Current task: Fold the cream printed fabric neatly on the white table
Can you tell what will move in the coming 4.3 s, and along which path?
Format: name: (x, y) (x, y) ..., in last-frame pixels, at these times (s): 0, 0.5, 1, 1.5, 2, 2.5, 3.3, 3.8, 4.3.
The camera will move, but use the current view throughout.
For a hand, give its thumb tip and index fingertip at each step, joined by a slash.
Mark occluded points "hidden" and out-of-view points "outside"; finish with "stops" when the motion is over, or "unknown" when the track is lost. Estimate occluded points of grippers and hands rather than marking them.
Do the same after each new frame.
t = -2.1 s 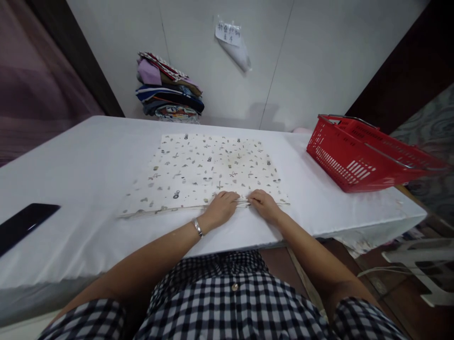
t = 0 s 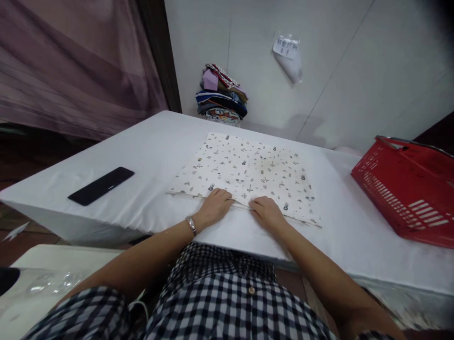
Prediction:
left hand: (231, 203)/(233, 205) (229, 203)/(232, 204) (227, 202)/(228, 205) (223, 201)/(224, 201) (182, 193)/(186, 186) (171, 190)/(170, 193) (165, 194)/(167, 192) (167, 195)/(168, 194) (172, 197)/(172, 199)
right hand: (252, 210)/(249, 207) (245, 209)/(243, 207) (236, 206)/(235, 205) (231, 206)/(231, 204) (227, 204)/(226, 203) (216, 201)/(216, 200) (213, 200)/(212, 200) stops

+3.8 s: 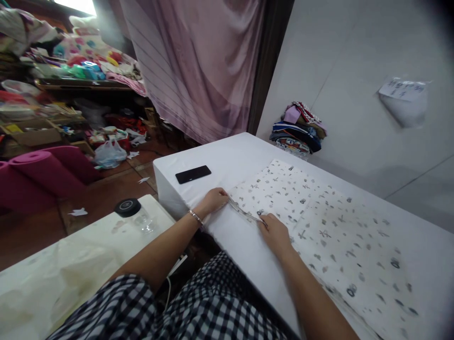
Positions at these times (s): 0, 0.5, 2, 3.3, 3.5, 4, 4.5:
cream printed fabric: (312, 212) (312, 212) (308, 211) (303, 209) stops
left hand: (227, 199)/(227, 198) (230, 202)/(228, 204) (228, 193)/(229, 195) (226, 193)/(227, 190) (224, 191)/(226, 189) (229, 199)/(228, 200) (231, 193)/(228, 192)
right hand: (262, 221)/(258, 222) (262, 221)/(258, 221) (258, 225)/(255, 221) (228, 200)/(231, 199) (235, 193)/(236, 197) (239, 191)/(240, 197) (234, 198)/(235, 201)

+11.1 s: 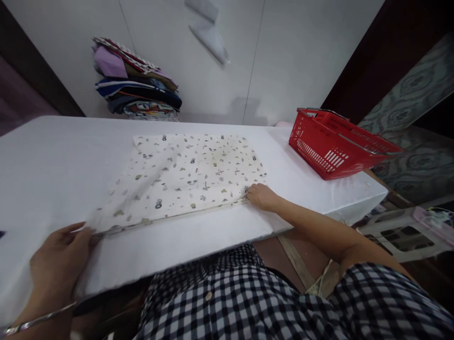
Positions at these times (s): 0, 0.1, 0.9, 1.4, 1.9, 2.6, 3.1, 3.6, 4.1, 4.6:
right hand: (250, 198)/(252, 200) (251, 199)/(253, 201) (247, 202)/(247, 204) (234, 201)/(235, 204) (228, 204)/(225, 204) (214, 209)/(211, 209) (205, 216)/(203, 217) (184, 223)/(184, 225) (164, 226)/(163, 229) (153, 230)/(153, 232)

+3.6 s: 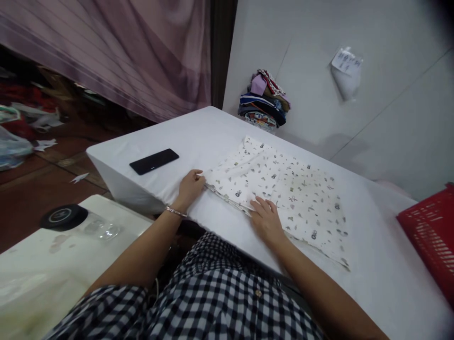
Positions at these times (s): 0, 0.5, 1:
right hand: (253, 214)/(251, 215) (240, 205)/(237, 206) (232, 202)/(230, 203)

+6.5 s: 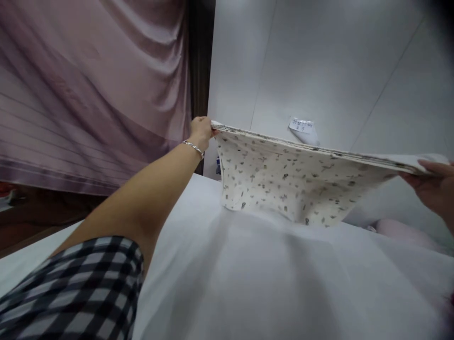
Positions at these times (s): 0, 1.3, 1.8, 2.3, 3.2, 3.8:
cream printed fabric: hidden (270, 282) (268, 283) (266, 280) (266, 274) (267, 269)

